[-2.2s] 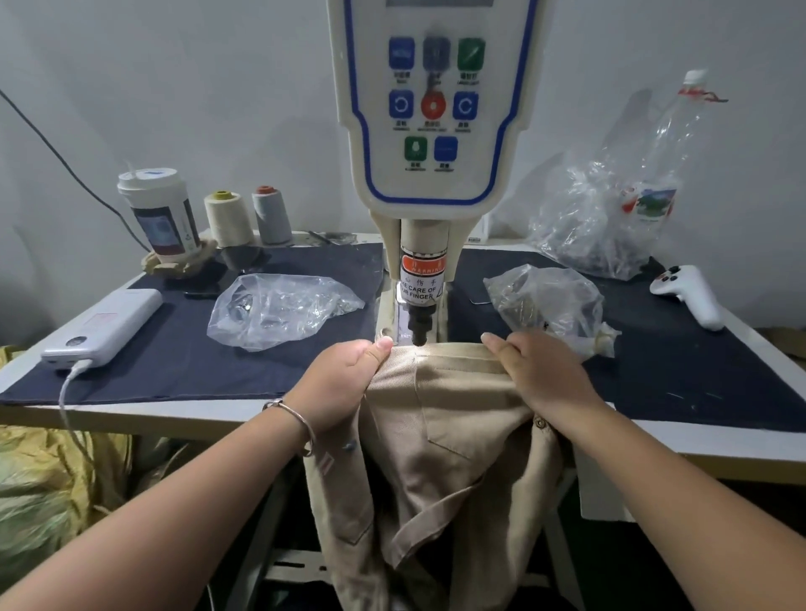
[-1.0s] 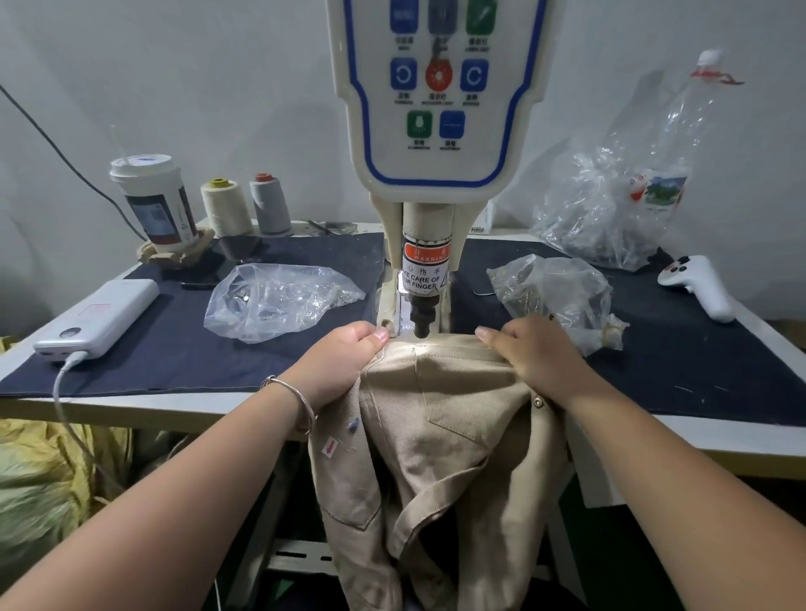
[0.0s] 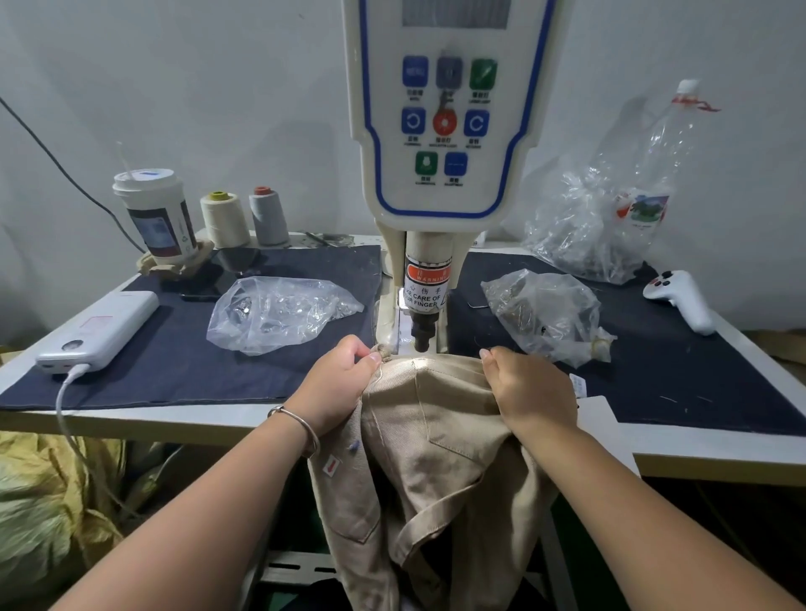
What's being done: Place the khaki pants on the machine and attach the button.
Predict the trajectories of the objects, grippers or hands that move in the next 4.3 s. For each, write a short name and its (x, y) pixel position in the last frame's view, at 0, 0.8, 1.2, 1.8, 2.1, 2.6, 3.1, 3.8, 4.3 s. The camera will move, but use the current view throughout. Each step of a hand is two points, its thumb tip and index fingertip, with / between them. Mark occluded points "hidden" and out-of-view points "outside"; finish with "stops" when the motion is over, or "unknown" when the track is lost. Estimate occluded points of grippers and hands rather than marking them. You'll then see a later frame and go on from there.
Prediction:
khaki shorts: (432, 469) (433, 457) (398, 523) (464, 557) (323, 487) (298, 440) (301, 447) stops
left hand: (376, 350)/(368, 365) (371, 338)/(366, 358) (336, 398)/(351, 419) (432, 508)/(427, 518) (340, 403)/(350, 408) (341, 348)/(325, 373) (338, 351)/(314, 378) stops
right hand: (486, 346)/(496, 372) (498, 311)/(507, 350) (505, 472)/(453, 455) (497, 464)/(474, 434) (580, 346)/(556, 340) (541, 324)/(535, 325) (543, 327)/(549, 323) (551, 335)/(543, 344) (552, 332)/(544, 330)

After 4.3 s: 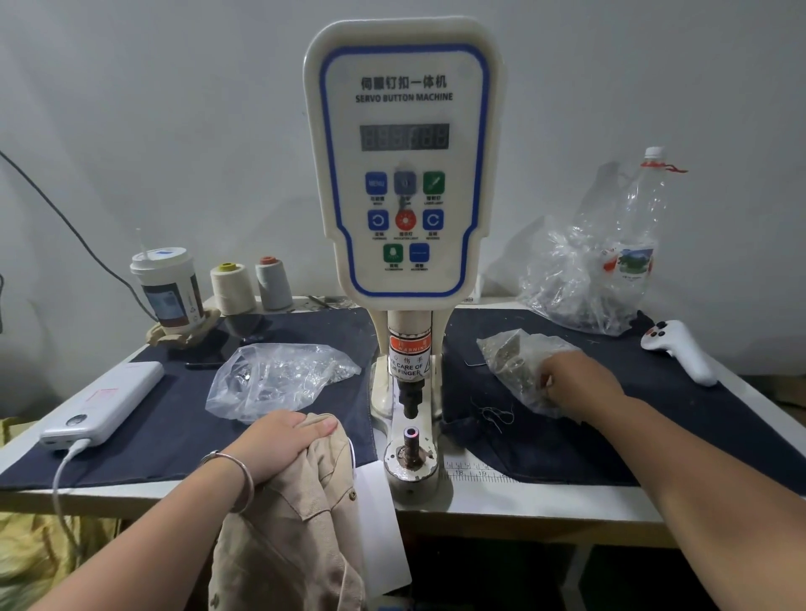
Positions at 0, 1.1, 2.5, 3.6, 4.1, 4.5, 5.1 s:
khaki shorts: (292, 523) (291, 519) (292, 520) (299, 548) (296, 551) stops
small metal rivet cap: hidden hidden (546, 387) (456, 431) (424, 421) (410, 418) (410, 415)
right hand: (548, 389)/(540, 387) (555, 392)/(547, 376) (552, 389)/(548, 388) (461, 435)/(454, 425) (428, 425)/(424, 414) (409, 424)/(413, 406) (426, 425)/(427, 409)

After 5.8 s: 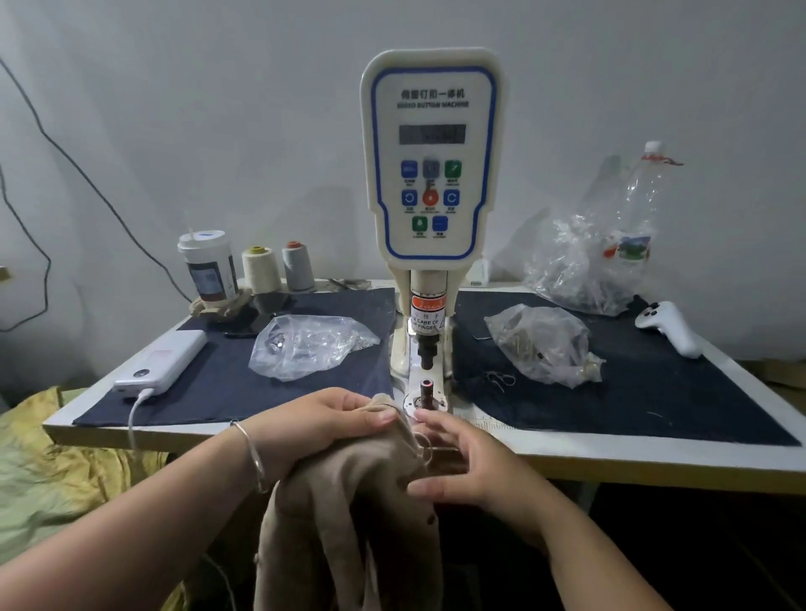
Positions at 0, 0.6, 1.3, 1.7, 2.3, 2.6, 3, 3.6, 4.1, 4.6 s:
khaki shorts: (353, 510) (383, 511) (299, 467) (298, 472) (296, 472) (295, 472) (294, 468) (300, 470) (299, 470) (255, 491)
left hand: (400, 420)/(398, 446) (416, 467)/(414, 468) (321, 390)/(327, 395) (318, 392)/(329, 388) (321, 393)/(327, 393) (323, 394)/(319, 391) (325, 391)/(326, 389) (326, 390)/(324, 399) (326, 390)/(326, 398) (314, 392)/(318, 409)
right hand: (406, 496)/(404, 426) (467, 422)/(464, 427) (284, 334)/(281, 334) (293, 337)/(295, 326) (292, 339)/(281, 338) (300, 328)/(296, 324) (310, 333)/(309, 324) (315, 332)/(317, 319) (314, 325)/(311, 320) (259, 404)/(269, 409)

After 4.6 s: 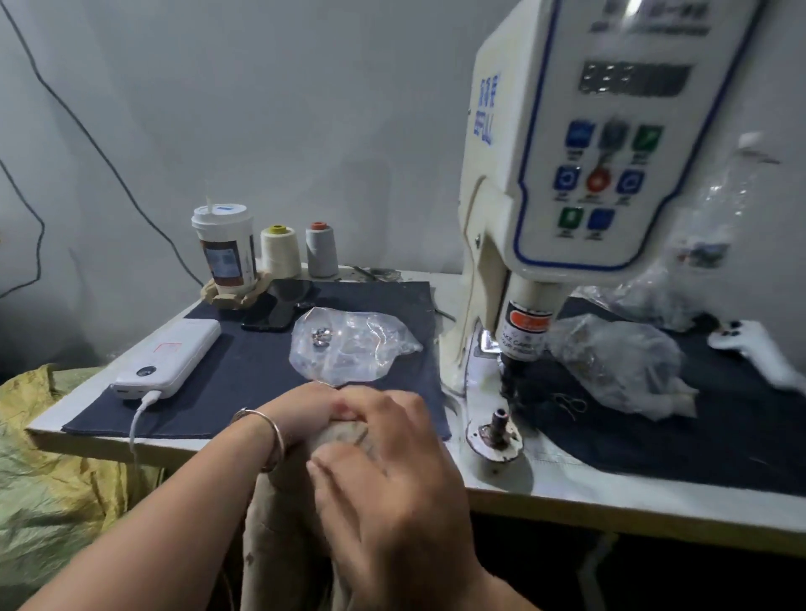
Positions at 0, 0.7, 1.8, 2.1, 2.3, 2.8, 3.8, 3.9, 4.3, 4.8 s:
khaki shorts: (287, 529) (336, 512) (338, 518) (339, 527) (337, 533) (337, 536) outside outside outside outside
small metal rivet tack: hidden hidden (624, 424) (534, 412) (517, 409) (517, 411) (569, 446) stops
left hand: (356, 408)/(361, 429) (380, 409)/(369, 435) (377, 404)/(370, 430) (378, 408)/(372, 433) (377, 404)/(370, 428) (376, 405)/(367, 428) (600, 589)/(539, 557) outside/(563, 580) (606, 528)/(634, 523) (567, 586)/(524, 560)
right hand: (319, 449)/(330, 455) (623, 448)/(627, 447) (614, 419)/(619, 423) (523, 412)/(525, 412) (506, 411)/(515, 411) (508, 409)/(510, 408) outside outside/(569, 600) outside/(575, 574) (627, 584)/(574, 548)

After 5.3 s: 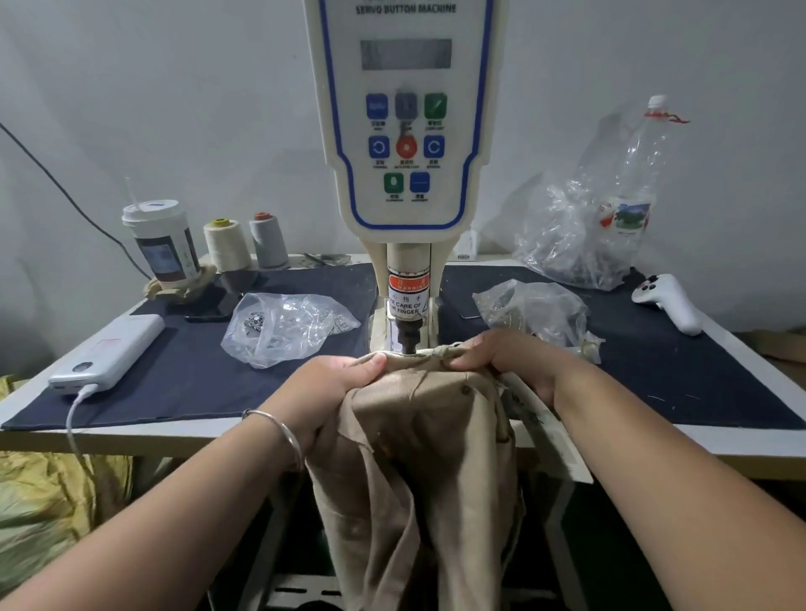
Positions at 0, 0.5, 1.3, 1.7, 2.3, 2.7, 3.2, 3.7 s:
khaki shorts: (416, 466) (408, 455) (407, 465) (403, 473) (406, 480) (404, 480) (401, 472) (402, 468)
left hand: (387, 352)/(392, 381) (383, 346)/(349, 375) (369, 359)/(347, 383) (374, 370)/(345, 389) (373, 373)/(352, 395) (369, 376)/(350, 393) (371, 373)/(351, 393) (372, 360)/(343, 383)
right hand: (448, 368)/(433, 373) (438, 354)/(452, 368) (449, 363)/(455, 376) (441, 367)/(463, 375) (453, 359)/(471, 381) (452, 362)/(467, 383) (453, 362)/(469, 380) (451, 350)/(465, 373)

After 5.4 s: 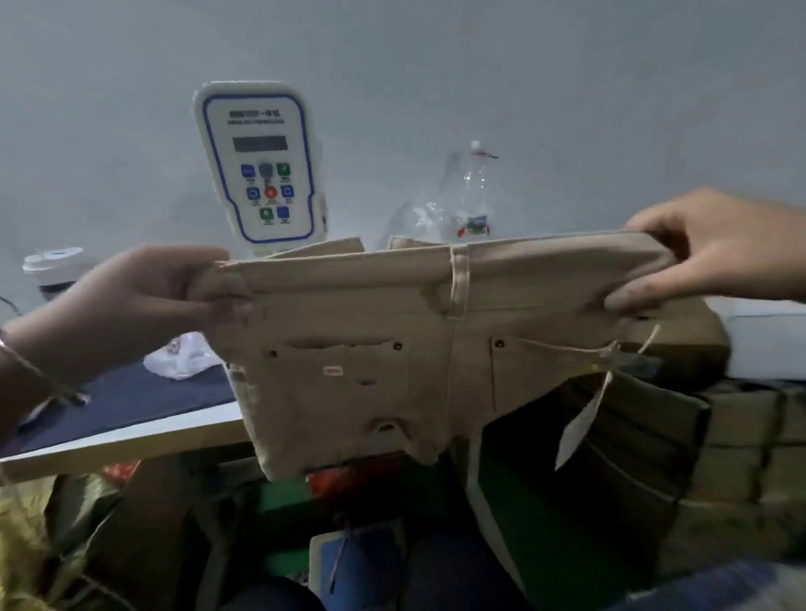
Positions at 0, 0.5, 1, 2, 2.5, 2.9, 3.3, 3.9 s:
khaki shorts: (409, 346) (718, 457) outside outside outside outside outside hidden
left hand: (244, 314)/(241, 297) (511, 237)/(514, 219) outside outside outside outside outside (253, 440)/(251, 453)

